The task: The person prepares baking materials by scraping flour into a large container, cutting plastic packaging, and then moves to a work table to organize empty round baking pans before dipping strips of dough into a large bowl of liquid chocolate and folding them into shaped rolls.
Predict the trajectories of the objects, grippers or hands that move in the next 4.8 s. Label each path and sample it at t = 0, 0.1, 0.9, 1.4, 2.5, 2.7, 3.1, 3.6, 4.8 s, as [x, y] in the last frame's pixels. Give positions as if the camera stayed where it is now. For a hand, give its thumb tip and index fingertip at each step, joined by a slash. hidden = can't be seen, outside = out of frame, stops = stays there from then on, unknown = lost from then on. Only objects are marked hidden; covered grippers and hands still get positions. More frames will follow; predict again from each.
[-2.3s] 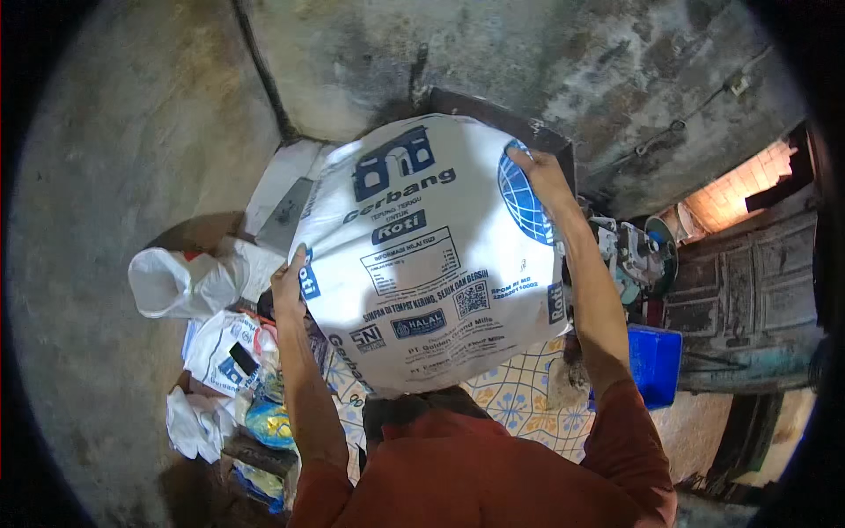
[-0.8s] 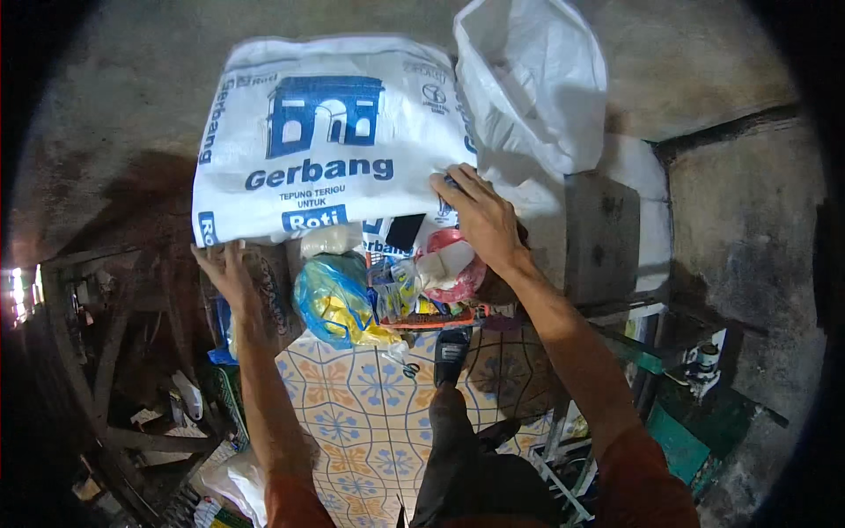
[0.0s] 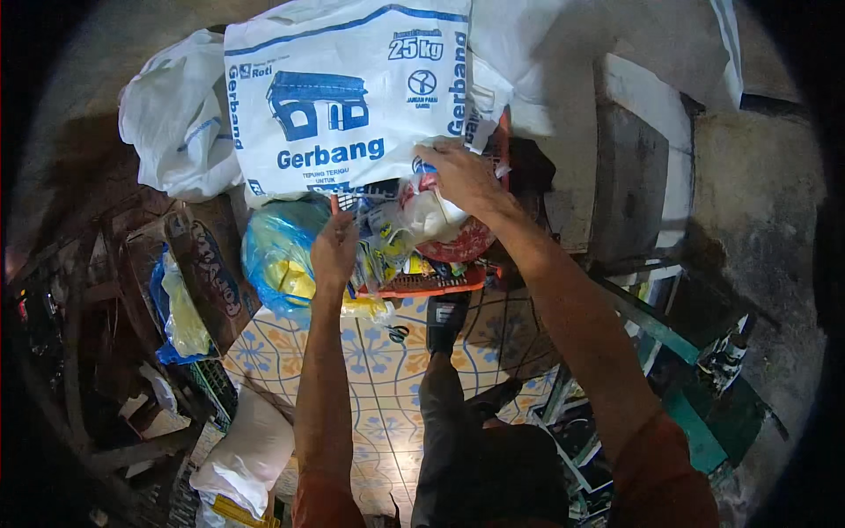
red plastic plate: [456, 231] [456, 231] [456, 231] [456, 231] [469, 217] [494, 232] [537, 259] [628, 435] [697, 448]
clear plastic cup: [384, 227] [384, 227] [384, 227] [384, 227] [415, 254] [443, 279] [462, 320] [462, 320] hidden
left hand: [352, 226]/[349, 220] [371, 225]/[367, 216] [405, 347]/[402, 345] [387, 309]/[375, 314] [410, 217]/[400, 217] [397, 217]/[397, 221] [414, 258]/[396, 248] [557, 452]/[560, 427] [740, 433]/[736, 422]
right hand: [441, 174]/[422, 151] [445, 177]/[429, 151] [520, 340]/[522, 335] [427, 339]/[431, 332] [478, 230]/[476, 233] [506, 232]/[509, 235] [555, 254]/[557, 254] [639, 444]/[650, 408] [683, 458]/[682, 457]

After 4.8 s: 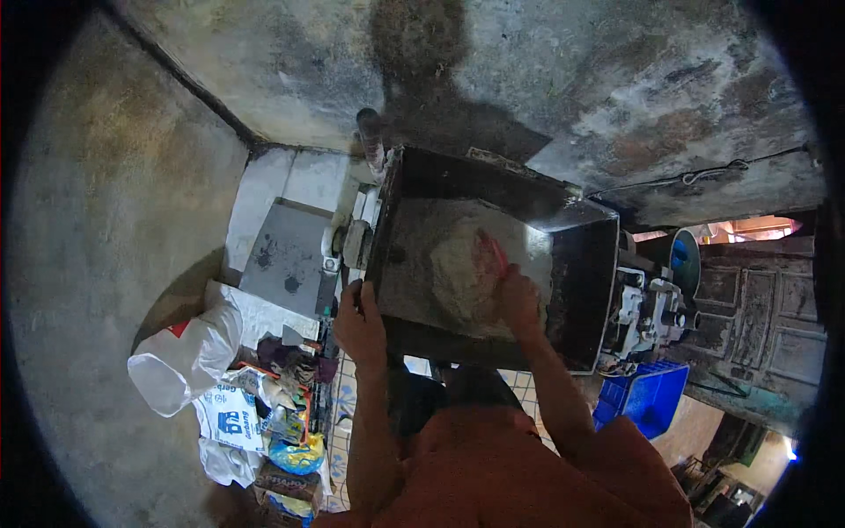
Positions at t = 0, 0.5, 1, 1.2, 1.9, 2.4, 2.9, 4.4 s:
red plastic plate: [490, 261] [440, 257] [494, 250] [544, 270] [465, 294] [560, 281] [463, 225] [527, 229]
right hand: [501, 284]/[512, 275] [447, 285]/[459, 274] [517, 254]/[521, 252] [555, 279]/[561, 282] [483, 309]/[491, 301] [563, 297]/[580, 290] [468, 255]/[483, 236] [556, 243]/[551, 225]

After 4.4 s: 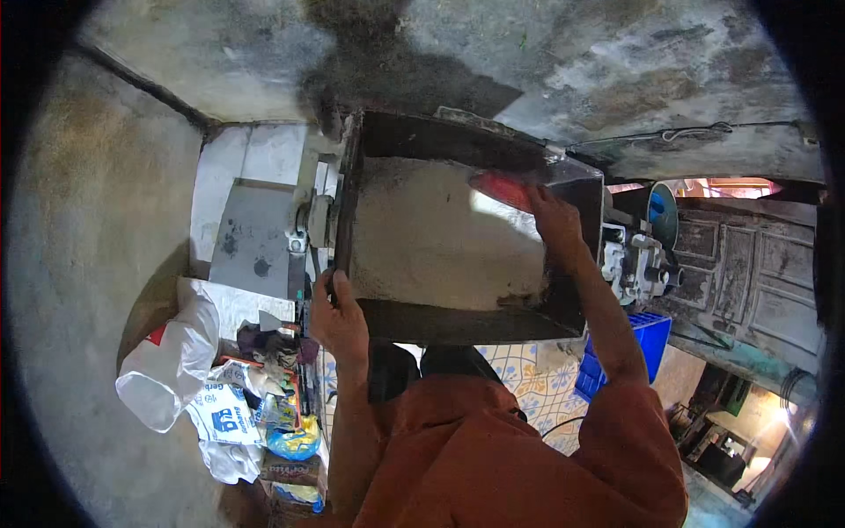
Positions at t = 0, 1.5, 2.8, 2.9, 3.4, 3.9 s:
red plastic plate: [506, 191] [501, 233] [455, 274] [495, 270] [523, 220] [511, 279]
right hand: [538, 206]/[532, 187] [518, 244]/[528, 228] [483, 282]/[482, 267] [526, 273]/[524, 257] [525, 246]/[532, 237] [540, 286]/[541, 272]

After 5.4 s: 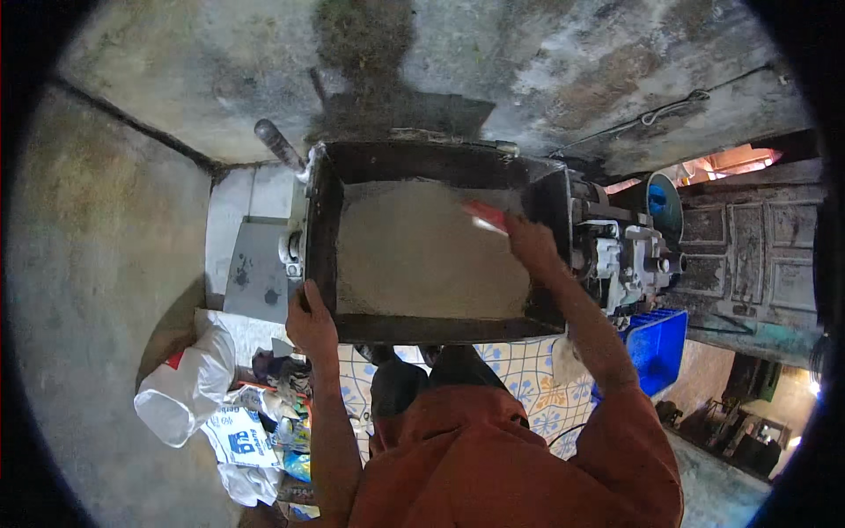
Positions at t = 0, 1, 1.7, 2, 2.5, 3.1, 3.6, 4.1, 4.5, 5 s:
red plastic plate: [488, 215] [497, 189] [303, 392] [281, 389] [288, 378] [286, 386] [287, 385] [277, 387] [276, 397] [279, 401]
small bag of white powder: hidden hidden [275, 391] [275, 391] [275, 391] [275, 391] [272, 391] [264, 410] [264, 413] [272, 411]
left hand: [309, 283]/[306, 288] [326, 337]/[315, 328] [333, 440]/[337, 438] [299, 408]/[282, 411] [277, 403]/[272, 403] [293, 400]/[288, 399] [279, 401]/[273, 400] [269, 419]/[270, 419] [268, 419]/[268, 421] [300, 420]/[301, 418]
right hand: [514, 235]/[511, 218] [546, 209]/[556, 193] [313, 378]/[319, 371] [288, 376]/[292, 367] [297, 365]/[302, 359] [295, 373]/[299, 368] [296, 372]/[298, 366] [283, 375]/[286, 369] [282, 393]/[285, 389] [304, 397]/[315, 394]

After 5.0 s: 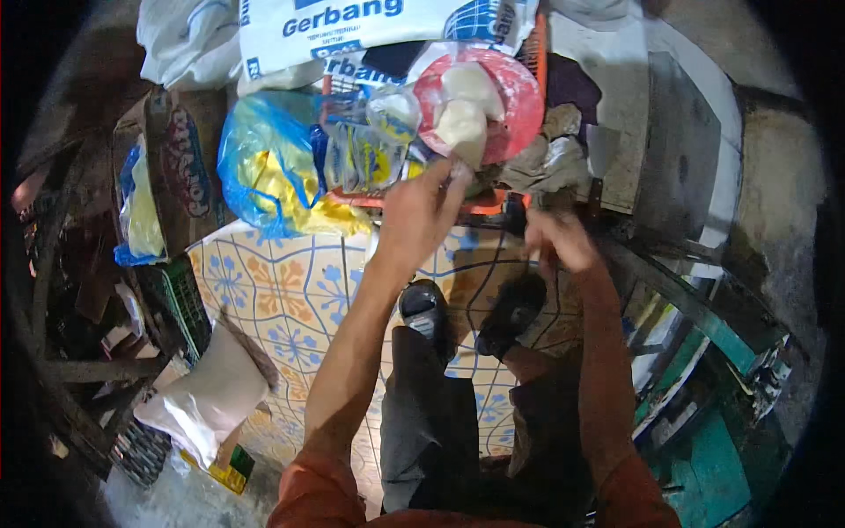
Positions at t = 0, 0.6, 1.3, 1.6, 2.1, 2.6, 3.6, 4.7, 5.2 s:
black-handled scissors: [399, 280] [394, 278] [404, 268] [425, 266] [445, 262] [459, 265] [414, 311] [382, 284] [397, 286]
small clear bag of powder: [378, 251] [377, 251] [393, 243] [394, 240] [391, 241] [391, 250] [371, 269] [382, 265] [389, 264]
left hand: [451, 185]/[448, 181] [363, 255]/[360, 249] [384, 248]/[384, 249] [381, 258]/[385, 255] [376, 257]/[382, 256] [376, 260]/[381, 267] [362, 278]/[369, 281] [364, 278]/[375, 269] [362, 280]/[374, 270]
right hand: [530, 213]/[526, 236] [415, 278]/[419, 273] [421, 276]/[416, 263] [444, 273]/[442, 261] [460, 274]/[461, 260] [467, 277]/[470, 274] [431, 310]/[442, 322] [390, 289]/[394, 296] [404, 304]/[408, 303]

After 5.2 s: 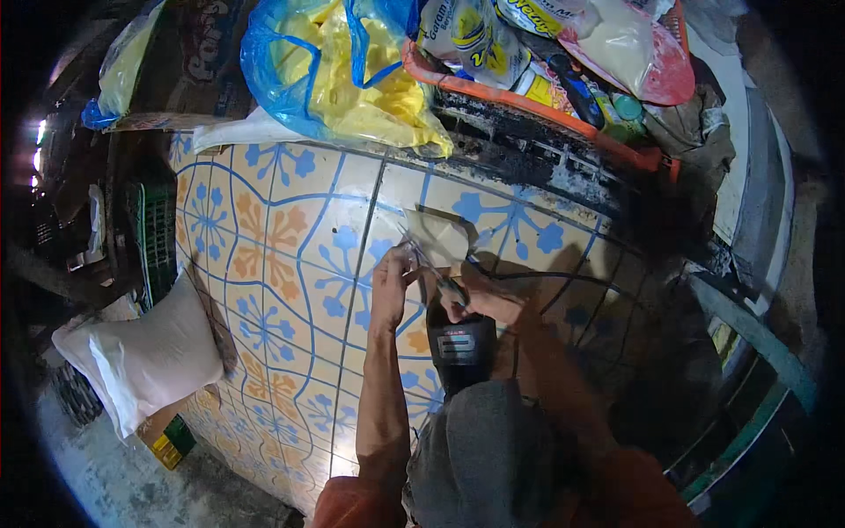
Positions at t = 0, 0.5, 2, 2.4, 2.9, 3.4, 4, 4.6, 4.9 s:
black-handled scissors: [438, 275] [551, 234] [672, 76] [672, 76] hidden hidden hidden hidden hidden
small clear bag of powder: [438, 238] [425, 238] [468, 270] hidden hidden hidden hidden hidden hidden
left hand: [389, 255]/[407, 249] [390, 248]/[395, 243] [436, 289]/[428, 298] unknown
right hand: [440, 305]/[445, 307] [541, 275]/[555, 252] [539, 235]/[532, 214] unknown

